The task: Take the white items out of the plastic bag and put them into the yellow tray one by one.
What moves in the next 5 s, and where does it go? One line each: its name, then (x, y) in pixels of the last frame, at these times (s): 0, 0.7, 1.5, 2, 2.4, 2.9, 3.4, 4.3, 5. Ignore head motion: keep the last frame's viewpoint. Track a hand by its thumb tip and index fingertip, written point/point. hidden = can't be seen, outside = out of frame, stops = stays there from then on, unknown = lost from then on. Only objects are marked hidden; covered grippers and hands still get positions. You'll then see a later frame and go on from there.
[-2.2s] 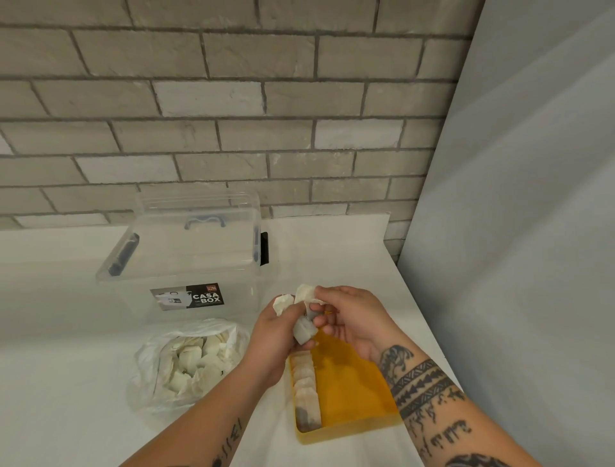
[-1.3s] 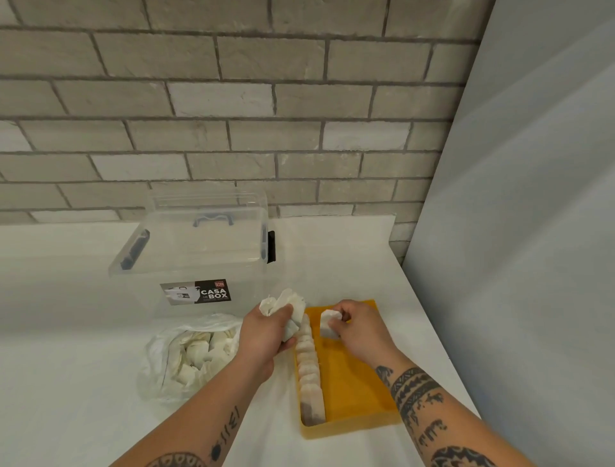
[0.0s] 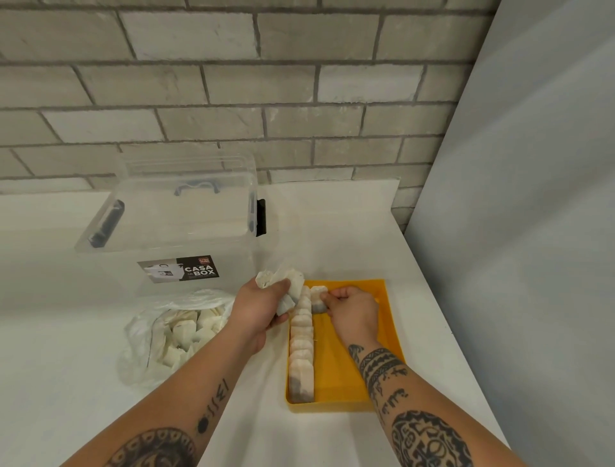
bunch of white tea bags: (283, 288) (281, 291) (269, 290) (277, 292) (277, 294) (276, 293) (284, 295) (289, 296) (280, 298)
white tea bag: hidden (305, 284) (335, 285) (321, 310) (319, 306) stops
white tea bag: hidden hidden hidden hidden hidden hidden (300, 279) (319, 298) (328, 309)
left hand: (288, 278)/(285, 276) (298, 281)/(297, 276) (285, 283)/(280, 280) (287, 294)/(283, 290) (285, 293)/(283, 289) (287, 293)/(282, 287) (302, 287)/(301, 282) (315, 289)/(312, 293) (294, 298)/(287, 298)
right hand: (323, 291)/(329, 294) (307, 277)/(309, 286) (335, 288)/(336, 296) (320, 312)/(327, 312) (320, 309)/(328, 306) (320, 314)/(330, 310) (307, 283)/(305, 282) (324, 283)/(324, 285) (328, 313)/(338, 310)

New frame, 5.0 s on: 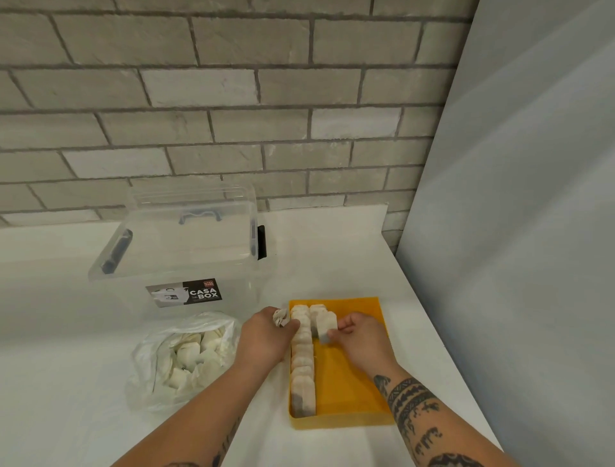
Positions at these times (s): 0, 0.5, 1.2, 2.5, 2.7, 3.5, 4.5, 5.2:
bunch of white tea bags: (281, 318) (282, 320) (271, 306) (292, 306) (279, 307) (282, 329) (308, 324) (307, 308)
white tea bag: hidden hidden hidden (324, 316) (338, 312) (320, 337) hidden hidden
white tea bag: hidden hidden hidden hidden hidden hidden (315, 328) (335, 314)
left hand: (294, 317)/(287, 317) (294, 323)/(288, 320) (287, 308)/(286, 303) (314, 309)/(311, 304) (294, 302)/(294, 304) (293, 332)/(286, 334) (307, 290)/(318, 321) (326, 317)/(323, 304)
right hand: (327, 331)/(336, 327) (322, 330)/(329, 331) (327, 323)/(334, 325) (327, 317)/(330, 316) (342, 315)/(345, 315) (320, 340)/(330, 334) (306, 327)/(316, 316) (331, 316)/(332, 317)

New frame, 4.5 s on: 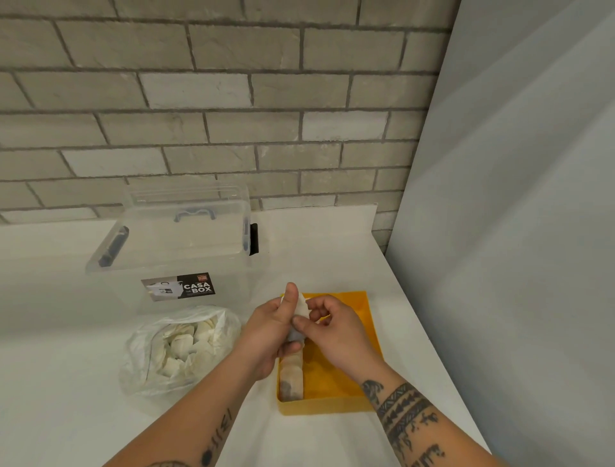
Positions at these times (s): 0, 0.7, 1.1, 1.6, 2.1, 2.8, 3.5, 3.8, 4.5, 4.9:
bunch of white tea bags: (296, 313) (295, 298) (272, 298) (271, 319) (270, 320) (261, 300) (285, 294) (282, 302) (280, 302) (264, 310)
white tea bag: (302, 315) (320, 303) (327, 302) (310, 334) stops
white tea bag: hidden hidden hidden hidden hidden hidden (298, 298) (309, 310) (313, 299) (318, 323)
left hand: (294, 280)/(305, 311) (313, 307)/(311, 295) (281, 298)/(282, 293) (285, 323)/(277, 319) (285, 323)/(278, 321) (273, 301)/(270, 301) (306, 298)/(295, 284) (294, 300)/(295, 290) (299, 304)/(296, 295) (280, 308)/(276, 305)
right hand: (294, 316)/(304, 307) (318, 306)/(319, 307) (329, 303)/(331, 304) (312, 332)/(317, 332) (304, 344)/(316, 336) (322, 315)/(323, 311) (307, 296)/(305, 294) (316, 291)/(312, 291) (316, 294)/(316, 302) (322, 318)/(325, 326)

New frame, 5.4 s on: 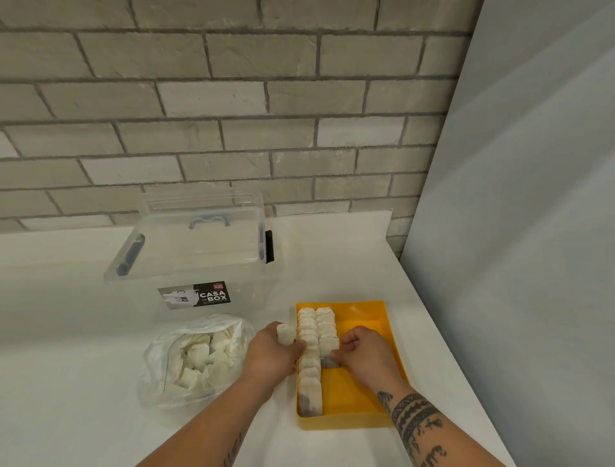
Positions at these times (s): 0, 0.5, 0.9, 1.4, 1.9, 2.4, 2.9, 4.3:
bunch of white tea bags: (285, 333) (283, 330) (308, 326) (317, 330) (308, 317) (280, 310) (288, 324) (306, 311)
white tea bag: hidden hidden hidden (328, 335) (328, 324) (336, 326) (330, 359) (331, 357)
left hand: (303, 340)/(293, 330) (300, 333)/(289, 324) (321, 343)/(313, 315) (323, 334)/(327, 325) (318, 317)/(320, 314) (291, 311)/(295, 307) (300, 336)/(295, 324) (316, 302)/(323, 303)
right hand: (329, 353)/(340, 343) (334, 344)/(340, 341) (318, 320)/(321, 314) (328, 320)/(329, 313) (324, 319)/(326, 324) (339, 323)/(348, 332) (327, 363)/(339, 353) (338, 312)/(341, 317)

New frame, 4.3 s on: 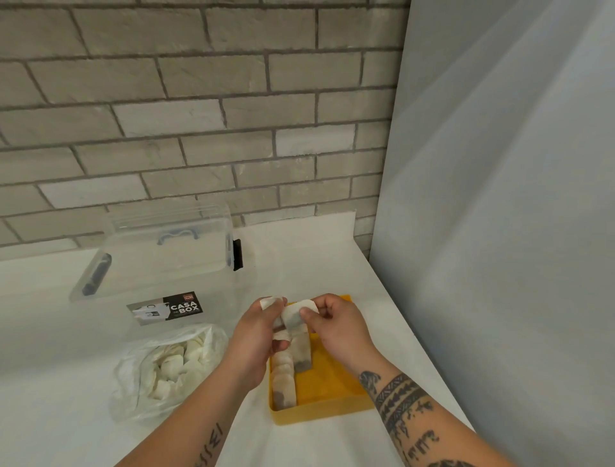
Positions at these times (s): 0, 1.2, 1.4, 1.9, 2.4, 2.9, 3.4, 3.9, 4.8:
white tea bag: (298, 314) (297, 320) (295, 322) (300, 357) stops
white tea bag: hidden (275, 321) (272, 321) (259, 337) (257, 339) (257, 322) (286, 325) (285, 328) (303, 364)
left hand: (281, 300)/(288, 301) (292, 313)/(293, 315) (288, 315)/(288, 318) (270, 341)/(267, 336) (271, 341)/(267, 338) (261, 325)/(263, 317) (292, 325)/(289, 326) (292, 330)/(290, 340) (272, 344)/(268, 327)
right hand: (302, 307)/(306, 312) (301, 307)/(301, 309) (298, 316)/(300, 318) (297, 352)/(304, 345) (303, 361)/(308, 348) (305, 325)/(307, 324) (292, 313)/(295, 320) (293, 317)/(294, 313) (303, 363)/(311, 357)

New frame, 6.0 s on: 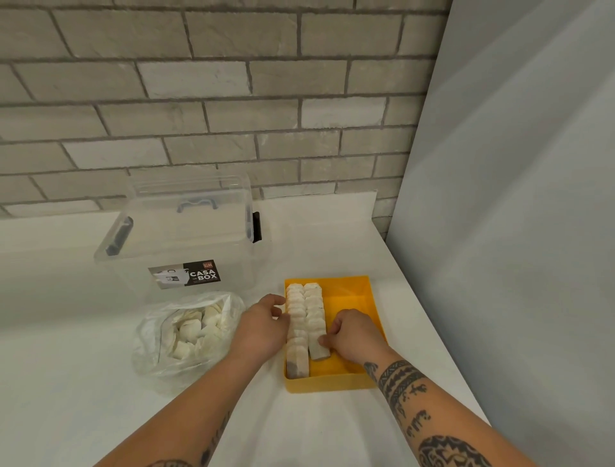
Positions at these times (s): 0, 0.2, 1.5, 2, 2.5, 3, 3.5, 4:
bunch of white tea bags: hidden hidden (186, 320) (163, 317) (148, 306) (140, 314) (160, 321) (230, 308)
white tea bag: hidden hidden hidden hidden hidden (178, 339) (170, 309) (257, 295)
left hand: (283, 310)/(284, 298) (260, 292)/(269, 286) (149, 289)/(162, 296) (147, 260)/(196, 293) (157, 295)/(169, 284) (154, 302)/(158, 288) (173, 276)/(197, 298) (251, 307)/(254, 291)
right hand: (318, 337)/(330, 333) (305, 312)/(311, 309) (188, 316)/(193, 311) (164, 313)/(170, 307) (179, 286)/(181, 279) (186, 343)/(187, 346) (179, 300)/(177, 300) (261, 288)/(271, 287)

